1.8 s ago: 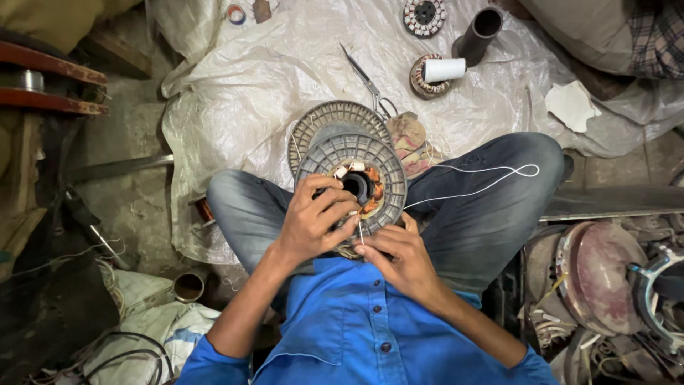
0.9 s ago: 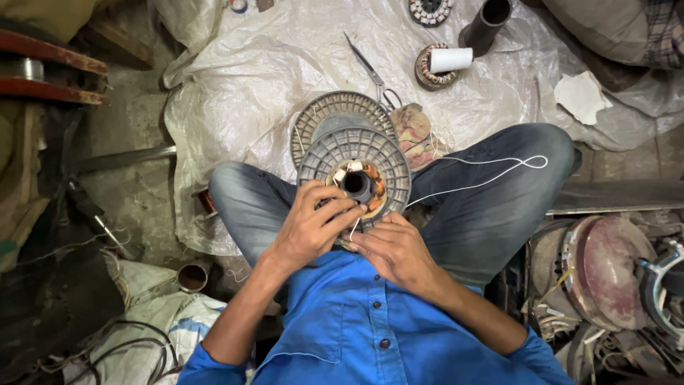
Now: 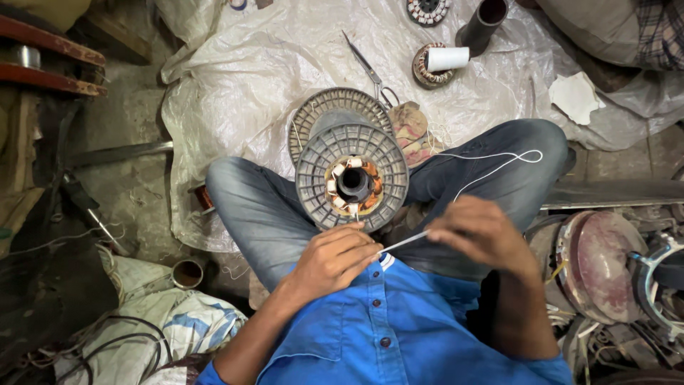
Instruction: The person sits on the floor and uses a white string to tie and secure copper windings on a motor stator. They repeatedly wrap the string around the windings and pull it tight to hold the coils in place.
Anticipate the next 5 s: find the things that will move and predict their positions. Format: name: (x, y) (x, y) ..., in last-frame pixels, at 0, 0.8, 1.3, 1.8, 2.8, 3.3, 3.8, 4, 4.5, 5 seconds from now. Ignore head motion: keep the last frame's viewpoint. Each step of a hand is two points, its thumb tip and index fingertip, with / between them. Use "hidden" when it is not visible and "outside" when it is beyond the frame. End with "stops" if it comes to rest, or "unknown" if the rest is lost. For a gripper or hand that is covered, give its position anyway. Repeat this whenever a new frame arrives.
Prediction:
white string: (462, 190) (440, 190) (356, 180) (329, 165) (347, 221) (323, 170) (314, 163) (328, 156) (327, 170) (354, 222)
left hand: (376, 259)/(378, 249) (375, 266)/(365, 248) (293, 216)/(271, 182) (101, 201)/(118, 193) (350, 231)/(346, 210) (300, 204)/(273, 182) (194, 183)/(176, 174) (352, 228)/(337, 189) (229, 178)/(228, 174) (362, 234)/(348, 205)
right hand: (431, 237)/(434, 230) (378, 250)/(379, 239) (410, 187)/(416, 180) (456, 145)/(465, 137) (366, 231)/(363, 218) (394, 189)/(396, 179) (436, 154)/(440, 149) (378, 218)/(378, 206) (431, 177)/(432, 166) (382, 220)/(376, 203)

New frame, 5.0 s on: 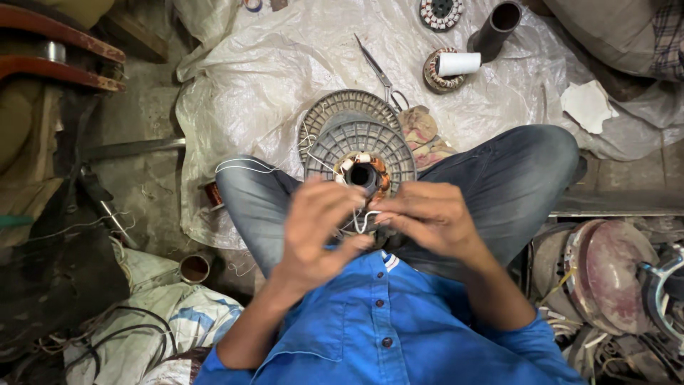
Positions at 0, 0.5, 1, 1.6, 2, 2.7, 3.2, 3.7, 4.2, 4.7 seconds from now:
white string: (357, 221) (309, 200) (371, 240) (367, 228) (369, 230) (367, 226) (370, 226) (356, 251) (377, 243) (332, 206)
left hand: (365, 233)/(352, 204) (350, 245)/(344, 242) (368, 241)/(365, 224) (358, 221)/(354, 214) (353, 216)/(348, 181) (346, 216)/(349, 197) (358, 219)/(363, 213) (368, 231)/(364, 218) (382, 282)/(384, 274) (335, 237)/(352, 213)
right hand: (385, 220)/(380, 204) (397, 202)/(396, 190) (416, 198)/(409, 186) (389, 223)/(391, 211) (400, 196)/(405, 190) (387, 204)/(392, 202) (384, 194)/(385, 177) (356, 302)/(343, 284) (391, 227)/(379, 208) (399, 227)/(398, 220)

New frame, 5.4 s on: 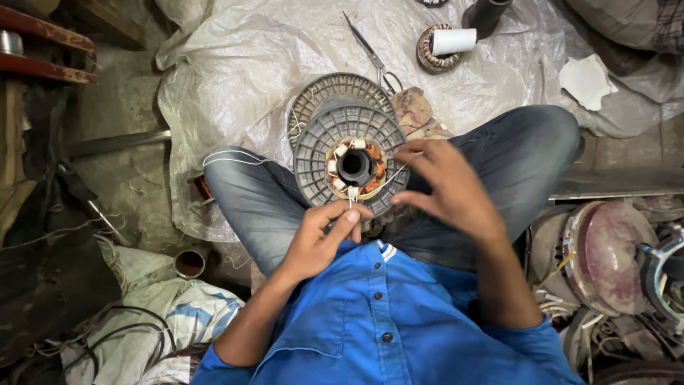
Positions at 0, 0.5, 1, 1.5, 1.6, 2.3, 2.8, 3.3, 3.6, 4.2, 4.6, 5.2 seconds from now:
white string: (374, 190) (425, 160) (431, 158) (413, 172) (432, 159) (432, 153) (440, 154) (434, 153) (400, 177) (416, 156) (409, 170) (391, 179)
left hand: (355, 212)/(368, 216) (352, 212)/(363, 215) (353, 213)/(363, 214) (353, 217)/(362, 216) (350, 215)/(361, 214) (351, 214)/(362, 212) (350, 215)/(361, 212) (352, 216)/(363, 214) (356, 214)/(367, 212) (353, 209)/(368, 208) (350, 169)/(351, 158) (352, 197)/(353, 179)
right hand: (399, 202)/(401, 158) (548, 95)/(574, 81) (521, 117)/(534, 118) (452, 162)/(465, 153) (576, 99)/(589, 97) (500, 107)/(535, 85) (560, 104)/(570, 105) (500, 125)/(509, 123) (411, 198)/(416, 167) (390, 201)/(394, 185) (361, 212)/(364, 202) (369, 211)/(368, 203)

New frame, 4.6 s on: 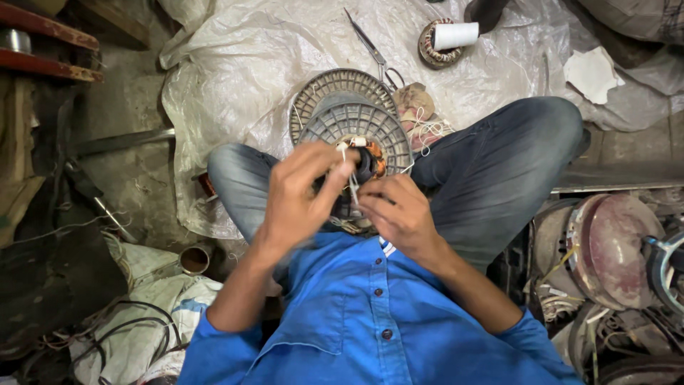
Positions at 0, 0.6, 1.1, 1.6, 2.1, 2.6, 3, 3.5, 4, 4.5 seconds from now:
white string: (408, 167) (390, 176) (373, 157) (378, 158) (372, 152) (382, 183) (457, 152) (374, 191) (369, 194) (357, 205)
left hand: (348, 166)/(348, 155) (351, 195)/(352, 177) (353, 194)/(349, 178) (353, 194)/(349, 180) (351, 194)/(358, 183) (357, 199)/(353, 179) (352, 195)/(352, 176) stops
right hand: (360, 210)/(362, 200) (368, 209)/(367, 201) (363, 181)/(366, 174) (370, 186)/(372, 181) (363, 167)/(369, 159) (384, 190)/(392, 167) (591, 99)/(605, 103) (381, 199)/(387, 191) (372, 205)/(374, 195) (358, 228)/(360, 217)

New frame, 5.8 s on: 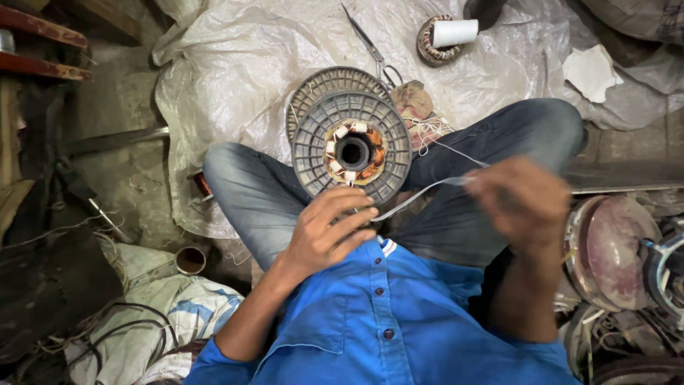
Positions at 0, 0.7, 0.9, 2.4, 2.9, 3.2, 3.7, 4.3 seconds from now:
white string: (419, 194) (381, 177) (349, 187) (332, 183) (345, 192) (301, 158) (354, 169) (347, 196)
left hand: (374, 235)/(370, 213) (268, 203)/(259, 183) (352, 259)/(346, 232) (252, 178)/(256, 175) (294, 196)/(299, 193) (204, 177)/(125, 165) (231, 173)/(238, 176) (270, 212)/(278, 213)
right hand: (471, 176)/(475, 177) (464, 183)/(472, 176) (364, 247)/(364, 235) (393, 187)/(397, 178) (386, 195)/(392, 185) (405, 173)/(409, 163) (418, 172)/(420, 162) (420, 183)/(420, 171)

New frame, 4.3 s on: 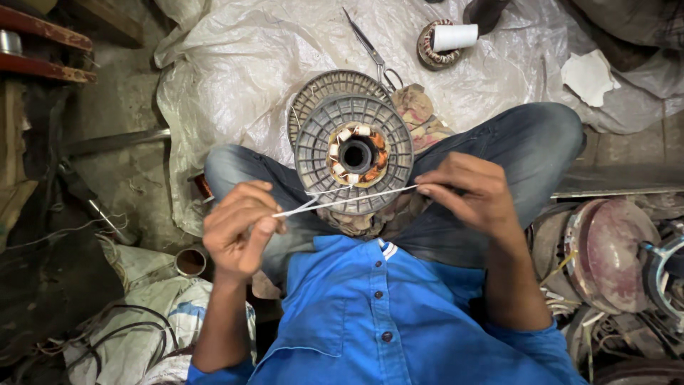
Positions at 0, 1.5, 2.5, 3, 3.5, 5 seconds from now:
white string: (347, 200) (364, 213) (367, 185) (366, 187) (354, 188) (419, 168)
left hand: (272, 215)/(279, 217) (351, 199)/(347, 194) (344, 190)/(341, 167) (344, 189)/(340, 166) (357, 202)/(356, 196) (343, 211)/(359, 209)
right hand: (419, 187)/(419, 175) (378, 204)/(378, 194) (388, 160)/(389, 155) (377, 164)/(376, 156) (371, 171)/(369, 151) unknown

